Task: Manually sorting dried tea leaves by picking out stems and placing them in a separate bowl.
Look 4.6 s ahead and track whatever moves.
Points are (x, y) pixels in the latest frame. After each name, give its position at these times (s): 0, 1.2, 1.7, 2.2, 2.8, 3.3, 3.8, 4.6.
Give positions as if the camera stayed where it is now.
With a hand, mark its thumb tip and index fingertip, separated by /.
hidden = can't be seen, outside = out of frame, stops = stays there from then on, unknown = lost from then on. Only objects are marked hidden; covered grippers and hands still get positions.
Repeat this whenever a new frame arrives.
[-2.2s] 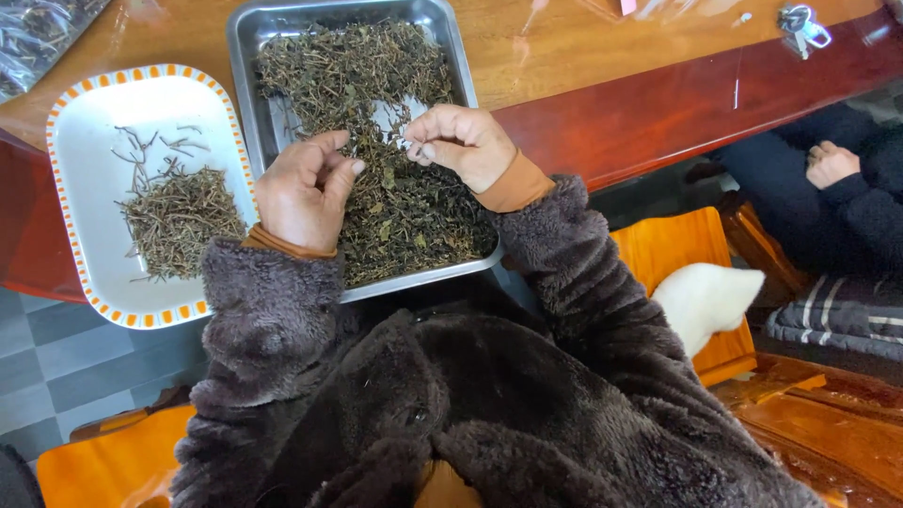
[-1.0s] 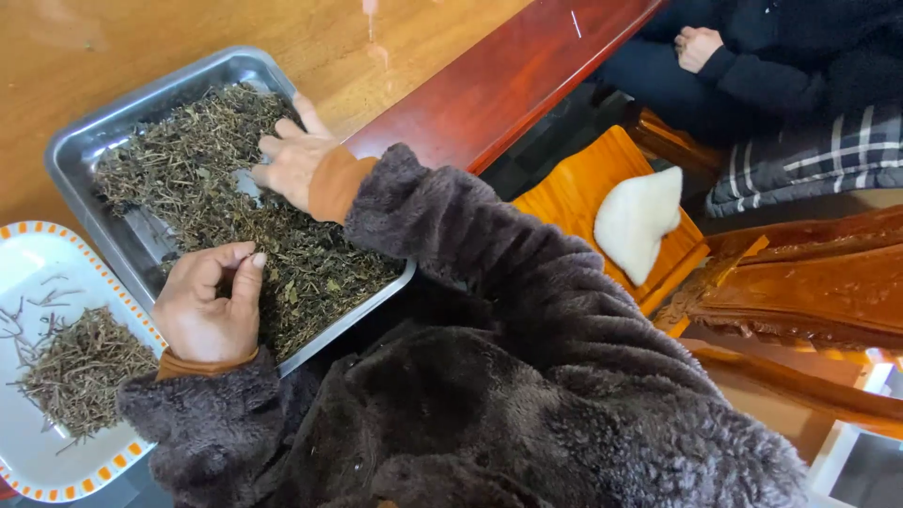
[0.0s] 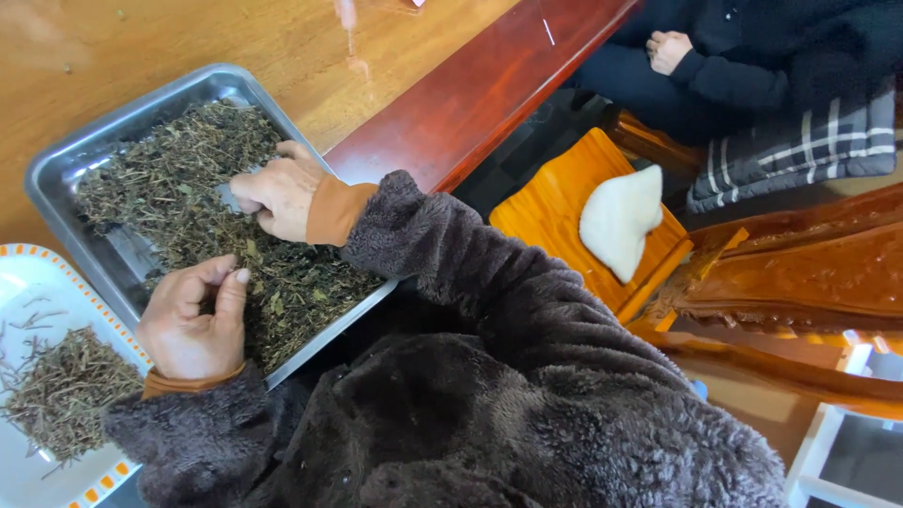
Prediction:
thin brown tea stems: (238, 265) (231, 265) (226, 266) (231, 270) (244, 281) (240, 285) (208, 301) (278, 278)
left hand: (239, 267)/(228, 263) (232, 263)/(218, 258) (226, 266)/(215, 261) (231, 274)/(220, 272) (238, 287)/(231, 282) (244, 304)/(236, 283) (212, 307)/(195, 286) (273, 282)/(273, 280)
right hand: (271, 212)/(251, 210) (259, 244)/(256, 245) (255, 262)/(235, 239) (267, 260)/(253, 226) (243, 197)/(225, 179) (259, 188)/(269, 200) (318, 224)/(314, 230) (286, 273)/(291, 277)

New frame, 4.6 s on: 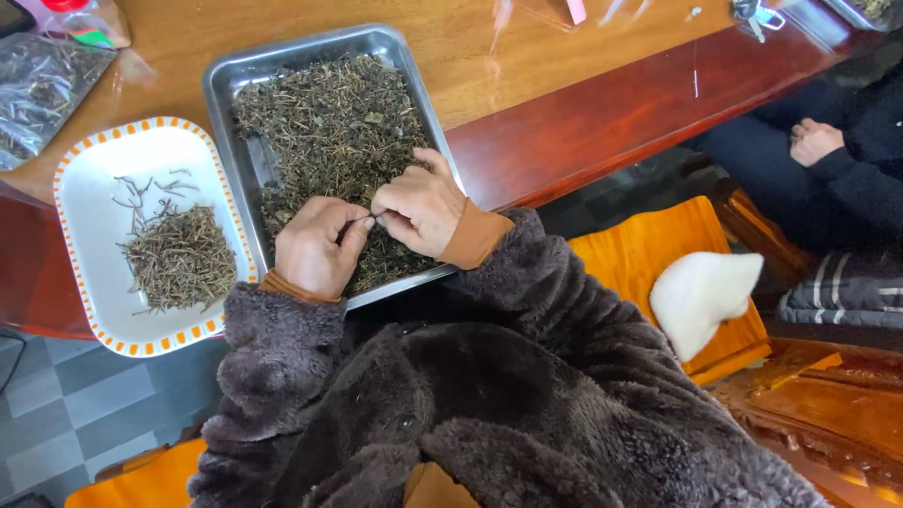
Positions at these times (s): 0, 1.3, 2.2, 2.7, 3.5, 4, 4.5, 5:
left hand: (367, 218)/(368, 217) (247, 214)/(245, 214) (171, 230)/(145, 211) (351, 207)/(342, 177) (349, 215)/(348, 199) (346, 216)/(340, 190) (345, 212)/(345, 196) (348, 210)/(346, 195)
right hand: (381, 214)/(384, 219) (403, 206)/(409, 209) (415, 205)/(419, 212) (411, 212)/(414, 207) (392, 209)/(393, 208) (375, 201)/(375, 163) (391, 178)/(363, 162) (364, 190)/(363, 166)

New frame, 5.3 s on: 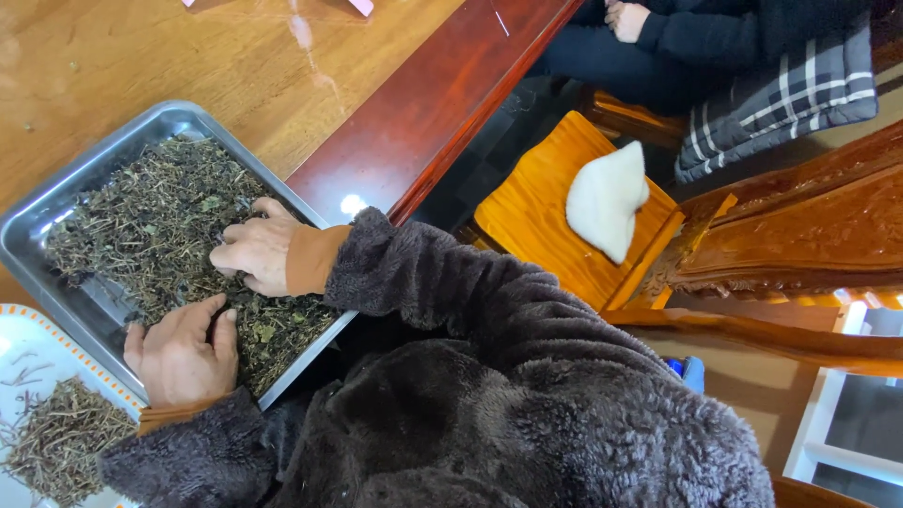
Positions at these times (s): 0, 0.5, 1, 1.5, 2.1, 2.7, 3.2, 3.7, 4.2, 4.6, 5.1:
dried tea sprig with leaf: hidden (201, 251) (214, 249) (214, 300) (205, 296) (217, 296) (210, 299) (215, 298) (205, 301) (197, 305) (191, 306)
left hand: (229, 312)/(220, 297) (233, 302)/(216, 289) (165, 306)/(150, 289) (224, 309)/(211, 298) (191, 312)/(184, 312) (217, 302)/(208, 304) (206, 304)/(198, 302) (211, 302)/(205, 302) (196, 307)/(194, 307) (188, 309)/(187, 310) (184, 309)/(187, 313)
right hand: (251, 273)/(239, 276) (207, 257)/(193, 246) (218, 246)/(202, 241) (201, 287)/(179, 292) (217, 283)/(198, 283) (222, 285)/(207, 284) (226, 290)/(209, 290) (231, 292)/(213, 297) (226, 288)/(208, 292) (194, 276)/(179, 264) (196, 314)/(185, 302)

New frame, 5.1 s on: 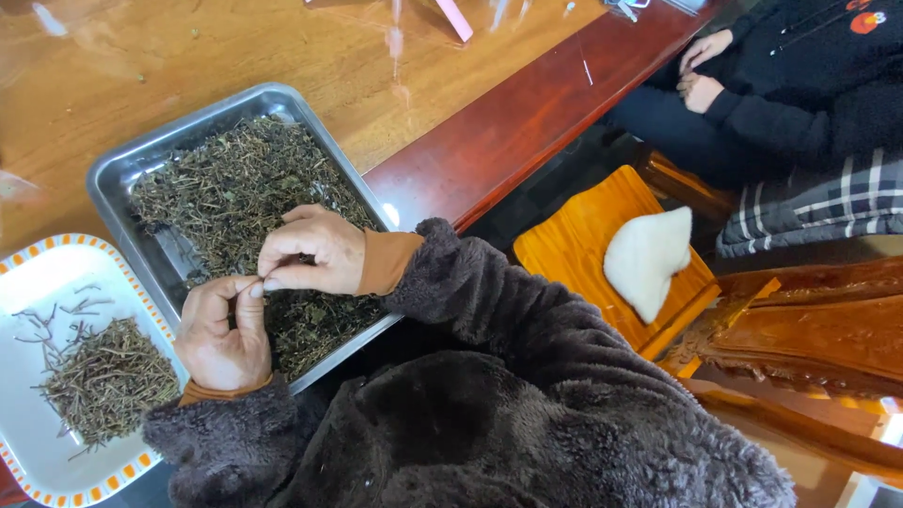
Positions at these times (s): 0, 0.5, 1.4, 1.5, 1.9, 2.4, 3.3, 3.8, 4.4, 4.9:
left hand: (253, 283)/(254, 287) (253, 286)/(252, 288) (147, 332)/(160, 332) (68, 364)/(84, 362) (5, 400)/(0, 398) (177, 293)/(168, 281) (274, 256)/(257, 236) (273, 260)/(269, 245) (275, 274)/(266, 254) (258, 278)/(256, 252)
right hand: (265, 290)/(258, 277) (269, 288)/(264, 280) (323, 225)/(328, 222) (336, 228)/(332, 219) (338, 248)/(328, 242) (337, 247)/(328, 240) (328, 253)/(323, 247) (329, 254)/(325, 245) stops

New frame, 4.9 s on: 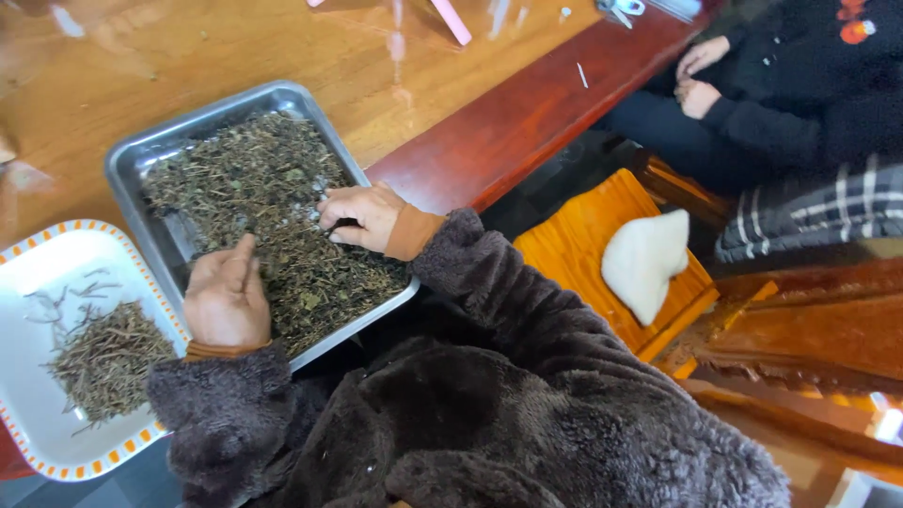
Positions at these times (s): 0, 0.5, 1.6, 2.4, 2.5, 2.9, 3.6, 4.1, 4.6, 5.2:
short brown tea stem: hidden (268, 256) (232, 261) hidden hidden hidden hidden hidden hidden hidden
left hand: (255, 259)/(254, 233) (272, 261)/(264, 248) (221, 271)/(216, 265) (173, 307)/(155, 291) (259, 294)/(248, 276) (276, 280)/(266, 270) (274, 283)/(275, 275) (232, 270)/(237, 269) (271, 235)/(268, 220) (292, 223)/(290, 216)
right hand: (329, 236)/(327, 226) (317, 221)/(296, 200) (326, 227)/(318, 211) (358, 207)/(338, 187) (352, 204)/(340, 184) (348, 218)/(331, 230) (282, 259)/(249, 250) (293, 205)/(286, 201) (307, 201)/(292, 195) (300, 214)/(295, 213)

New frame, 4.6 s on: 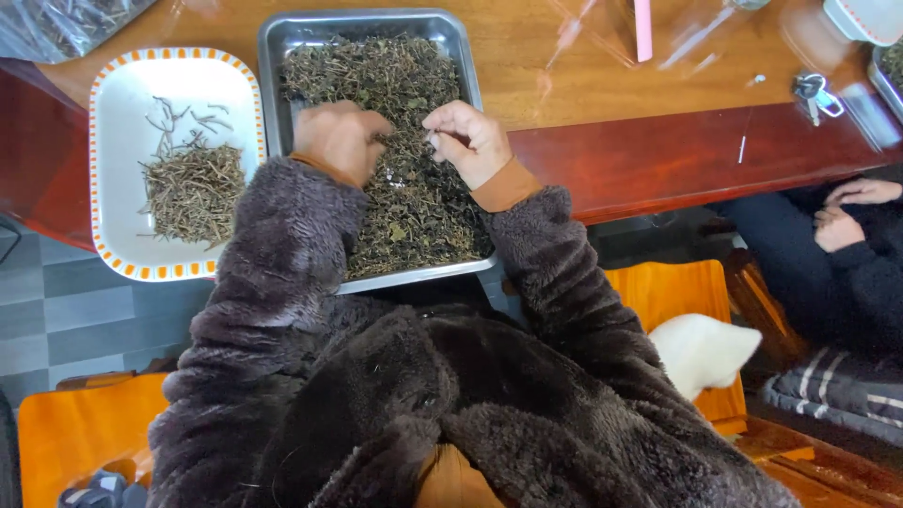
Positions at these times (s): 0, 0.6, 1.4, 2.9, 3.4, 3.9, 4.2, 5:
dark dried tea sprig: (427, 135) (414, 146) (408, 163) (397, 179) (394, 176) (393, 176) (387, 164) (332, 145)
left hand: (382, 151)/(387, 136) (408, 149)/(410, 142) (404, 175)/(401, 162) (402, 188)/(397, 178) (400, 185)/(394, 171) (385, 174)/(387, 165) (388, 171)/(386, 154) (332, 140)/(323, 136)
right hand: (435, 136)/(426, 124) (424, 145)/(421, 141) (413, 159)/(409, 155) (397, 178)/(398, 187) (398, 174)/(398, 185) (402, 170)/(398, 184) (388, 167)/(393, 173) (428, 191)/(434, 196)

